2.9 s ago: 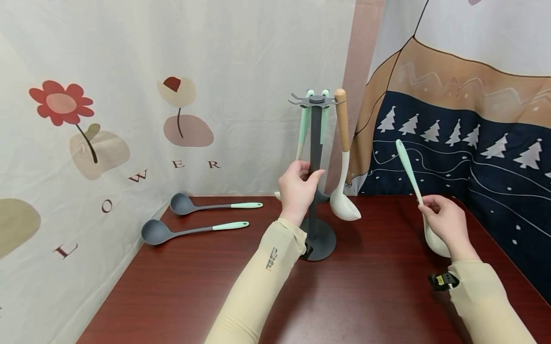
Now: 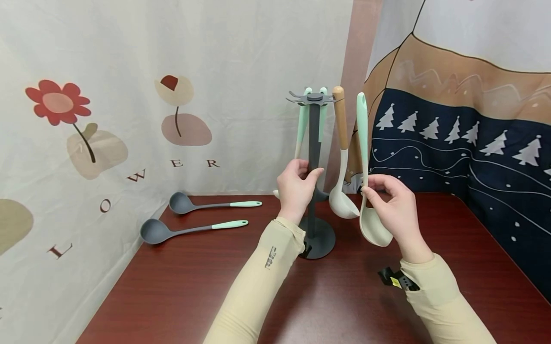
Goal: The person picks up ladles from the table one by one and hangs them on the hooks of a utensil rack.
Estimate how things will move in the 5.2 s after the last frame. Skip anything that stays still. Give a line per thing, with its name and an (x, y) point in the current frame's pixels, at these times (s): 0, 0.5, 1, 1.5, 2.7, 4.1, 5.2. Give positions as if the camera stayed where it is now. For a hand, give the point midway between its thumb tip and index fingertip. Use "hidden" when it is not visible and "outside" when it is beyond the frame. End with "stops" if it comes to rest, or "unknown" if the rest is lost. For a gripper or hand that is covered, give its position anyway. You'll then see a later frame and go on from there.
cream ladle with mint handle: (365, 173) (356, 174) (350, 175) (343, 176) (336, 175) stops
right hand: (357, 185) (349, 185) (342, 184) (335, 187) (332, 184) (340, 103) (329, 90)

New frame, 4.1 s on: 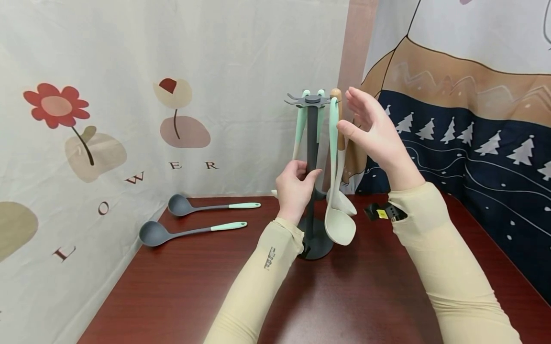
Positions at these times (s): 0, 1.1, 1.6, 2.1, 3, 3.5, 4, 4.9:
left hand: (308, 168) (307, 168) (307, 169) (307, 168) (291, 184) (283, 192) (272, 203) (247, 212)
right hand: (337, 104) (326, 92) stops

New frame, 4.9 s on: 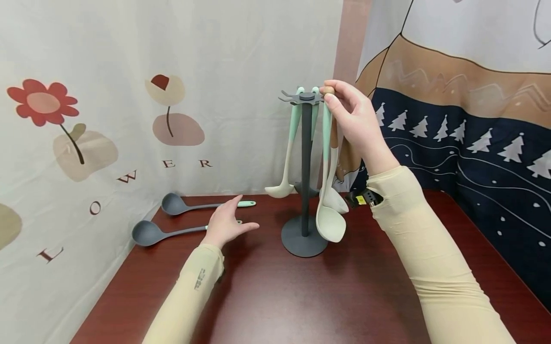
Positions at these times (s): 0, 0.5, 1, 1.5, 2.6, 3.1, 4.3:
gray ladle with mint handle: (188, 230) (188, 230) (188, 230) (188, 230) (186, 233) (193, 230) (220, 213)
left hand: (242, 210) (229, 214) (219, 218) (212, 222) (200, 234) (207, 227) (228, 207)

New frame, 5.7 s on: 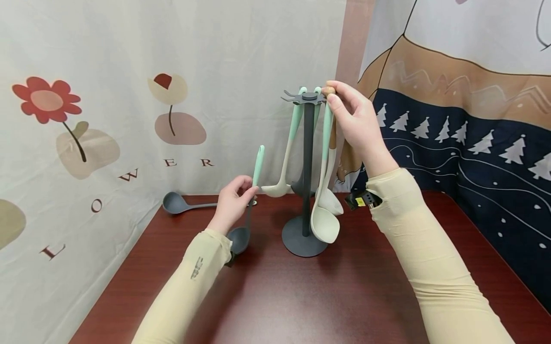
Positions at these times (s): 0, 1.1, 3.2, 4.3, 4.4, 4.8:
gray ladle with mint handle: (251, 201) (260, 175) (277, 161) (287, 163) (288, 163) (292, 162)
left hand: (250, 188) (257, 163) (275, 146) (281, 149) (281, 149) (272, 152)

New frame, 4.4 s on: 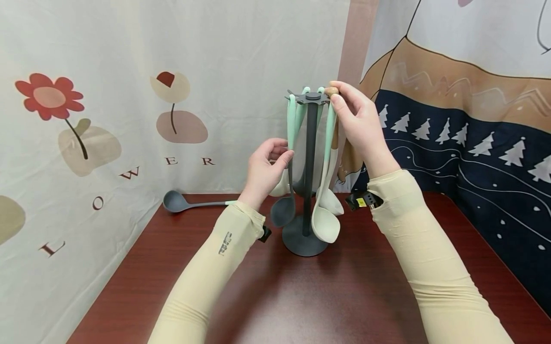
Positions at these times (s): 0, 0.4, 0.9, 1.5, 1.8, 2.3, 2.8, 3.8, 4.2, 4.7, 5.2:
left hand: (283, 149) (274, 151) (261, 159) (253, 168) (249, 172) (243, 180) (239, 188) (233, 197) (234, 200) (233, 204) (228, 211)

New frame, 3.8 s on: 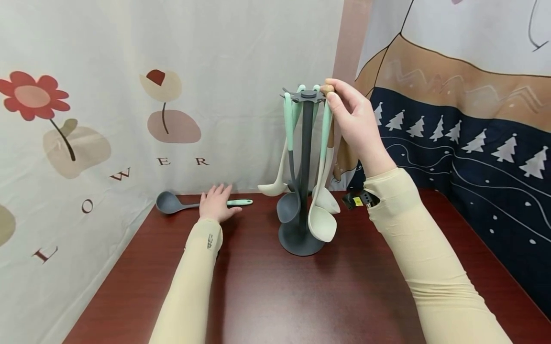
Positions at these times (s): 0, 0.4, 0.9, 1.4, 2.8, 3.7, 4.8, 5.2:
gray ladle with mint handle: (204, 204) (204, 204) (204, 204) (204, 206) (210, 205) (217, 195) (239, 195) (248, 191)
left hand: (228, 197) (229, 201) (228, 204) (223, 212) (228, 200) (228, 183) (236, 172) (243, 162)

